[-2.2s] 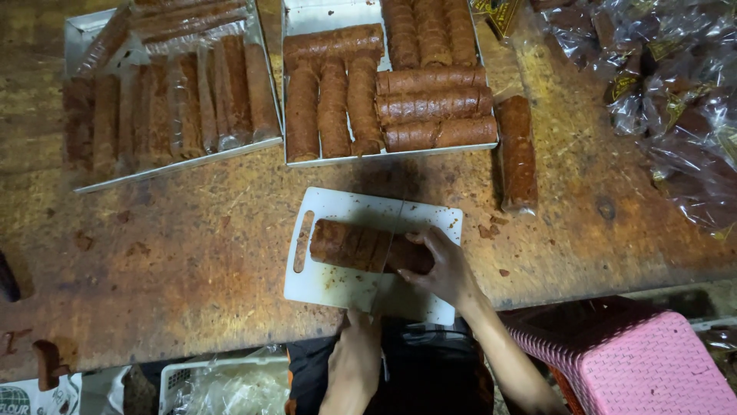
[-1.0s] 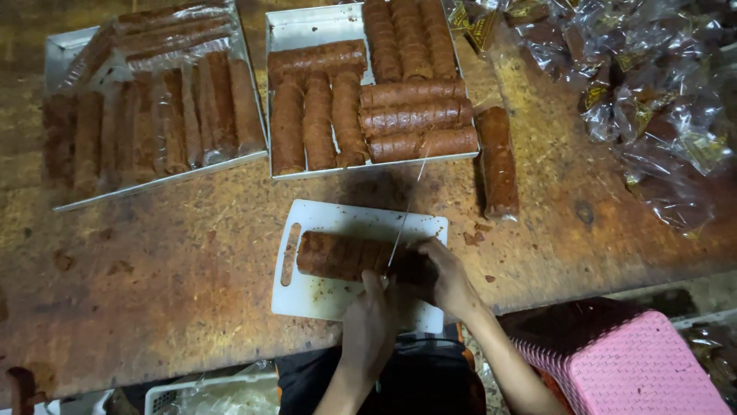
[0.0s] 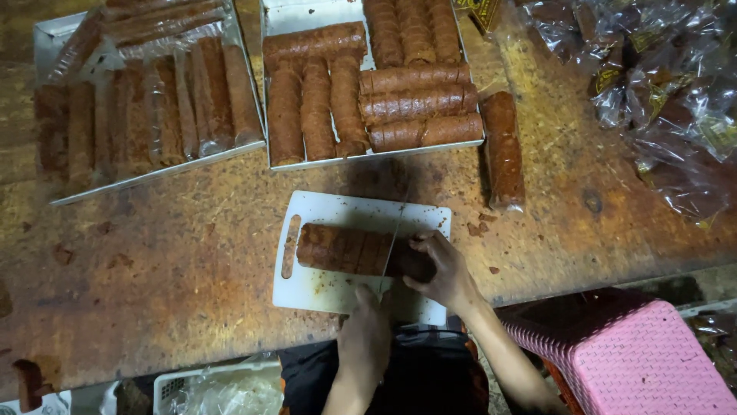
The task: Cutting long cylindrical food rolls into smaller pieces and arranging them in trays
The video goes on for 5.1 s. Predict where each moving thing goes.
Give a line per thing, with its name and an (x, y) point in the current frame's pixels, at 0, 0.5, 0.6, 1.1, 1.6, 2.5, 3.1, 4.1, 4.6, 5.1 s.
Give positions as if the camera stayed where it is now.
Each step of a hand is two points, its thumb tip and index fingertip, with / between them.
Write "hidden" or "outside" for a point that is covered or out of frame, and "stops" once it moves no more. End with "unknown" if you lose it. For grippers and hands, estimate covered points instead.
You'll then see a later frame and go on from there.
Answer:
white-handled kitchen knife: (386, 267) (371, 317) (367, 328) (371, 320) (407, 246) (389, 293) (379, 321) (414, 249) (402, 277) (387, 326)
left hand: (394, 298)/(366, 297) (370, 349)/(353, 359) (368, 360)/(350, 373) (370, 349)/(344, 337) (410, 280)/(394, 286) (385, 330)/(374, 343) (376, 356)/(364, 368) (420, 284)/(402, 290) (399, 320)/(377, 306) (392, 352)/(376, 369)
right hand: (407, 277)/(414, 249) (400, 271)/(413, 243) (400, 272)/(412, 245) (408, 285)/(412, 246) (413, 278)/(424, 256) (413, 276)/(420, 251) (412, 284)/(419, 250) (419, 285)/(430, 255) (424, 281)/(426, 256) (421, 275)/(426, 254)

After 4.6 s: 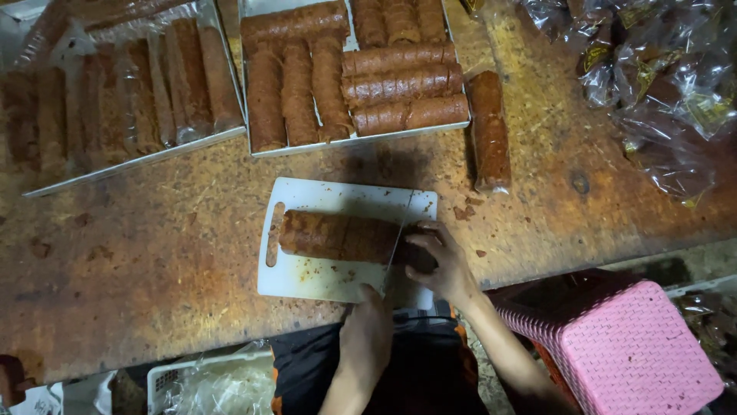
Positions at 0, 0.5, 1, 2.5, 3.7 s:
white-handled kitchen knife: (390, 263) (375, 312) (299, 306) (244, 250) (244, 250)
brown cake roll: (350, 239) (350, 239) (348, 240) outside outside
clear plastic wrapper: (491, 137) (491, 137) (491, 137) hidden (479, 111)
left hand: (385, 305)/(363, 291) (377, 337)/(362, 354) (308, 353)/(287, 352) outside (204, 244)/(214, 240)
right hand: (408, 265)/(410, 239) (405, 259)/(410, 237) (414, 265)/(417, 233) outside (466, 148)/(501, 124)

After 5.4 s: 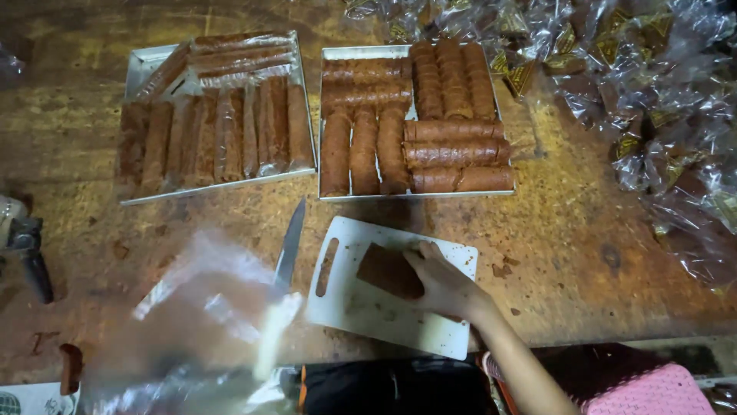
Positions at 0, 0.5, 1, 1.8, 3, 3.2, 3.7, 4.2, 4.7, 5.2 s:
white-handled kitchen knife: (284, 277) (284, 277) (284, 277) (349, 284) (357, 283) (351, 305) (338, 338) (353, 299) (371, 274) (361, 305)
right hand: (401, 305)/(400, 254) (402, 303)/(401, 251) (400, 298)/(401, 250) (379, 300)/(375, 259) (373, 292)/(375, 264) (372, 294)/(374, 263) (371, 290)/(375, 261) (387, 305)/(387, 269) (402, 301)/(395, 267) (387, 301)/(390, 269)

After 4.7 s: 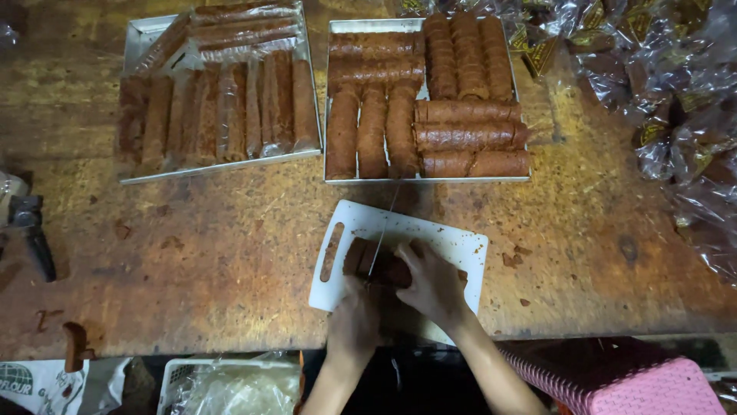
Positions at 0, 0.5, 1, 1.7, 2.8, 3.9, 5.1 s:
white-handled kitchen knife: (374, 259) (365, 291) (353, 326) (391, 257) (372, 309) (386, 274) (377, 333)
left hand: (365, 305)/(343, 276) (368, 327)/(349, 330) (352, 354)/(334, 374) (381, 303)/(383, 302) (366, 346)/(352, 357) (388, 305)/(365, 297) (371, 367)/(358, 382)
right hand: (406, 290)/(399, 254) (390, 289)/(394, 257) (389, 287)/(395, 250) (428, 293)/(414, 261) (401, 292)/(411, 258) (436, 302)/(425, 262) (416, 297)/(429, 261)

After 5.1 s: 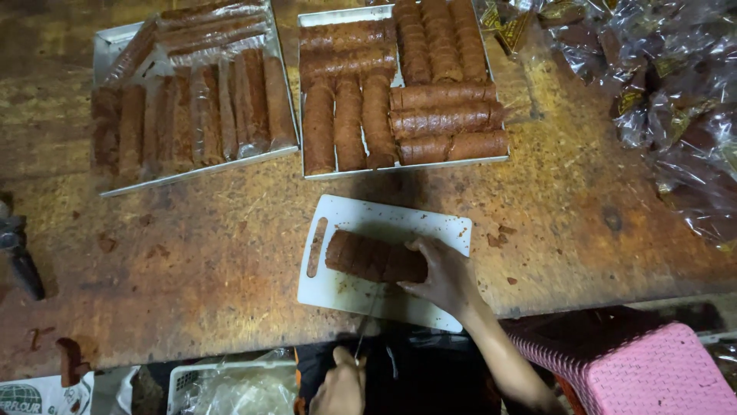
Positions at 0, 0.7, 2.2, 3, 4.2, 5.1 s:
white-handled kitchen knife: (366, 323) (382, 279) (377, 328) (407, 278) (387, 333) (428, 267)
left hand: (362, 357)/(350, 373) (373, 321)/(375, 315) (374, 362)/(358, 378) (412, 304)/(387, 304) (383, 363)/(366, 378) (425, 304)/(424, 300)
right hand: (401, 284)/(411, 248) (413, 292)/(417, 247) (412, 283)/(418, 251) (444, 292)/(432, 258) (426, 285)/(433, 262) (441, 301)/(443, 268)

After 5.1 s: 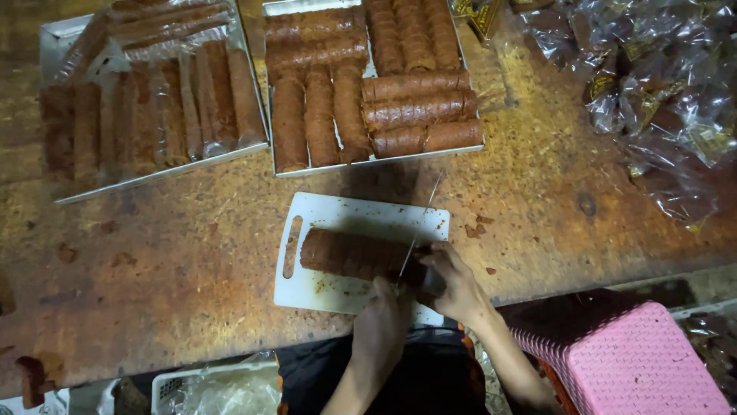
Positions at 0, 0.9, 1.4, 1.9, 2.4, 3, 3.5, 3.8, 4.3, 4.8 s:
white-handled kitchen knife: (407, 259) (382, 317) (381, 322) (418, 262) (409, 273) (388, 320) (384, 312) (262, 272) (253, 273) (253, 273)
brown cake roll: (367, 257) (366, 257) (366, 257) (366, 256) (366, 257) (369, 259) (369, 257) (364, 256) (360, 251) (312, 9)
left hand: (404, 297)/(404, 293) (375, 345)/(364, 365) (370, 347)/(366, 362) (405, 311)/(402, 312) (413, 307)/(384, 300) (381, 352)/(367, 370) (390, 330)/(373, 335) (270, 310)/(249, 323) (344, 285)/(336, 223) outside
right hand: (420, 293)/(421, 259) (411, 284)/(417, 256) (415, 290)/(423, 256) (428, 287)/(432, 259) (422, 288)/(429, 262) (420, 282)/(431, 259) (435, 287)/(446, 263) (419, 284)/(419, 254) (387, 286)/(388, 232) (349, 46)/outside

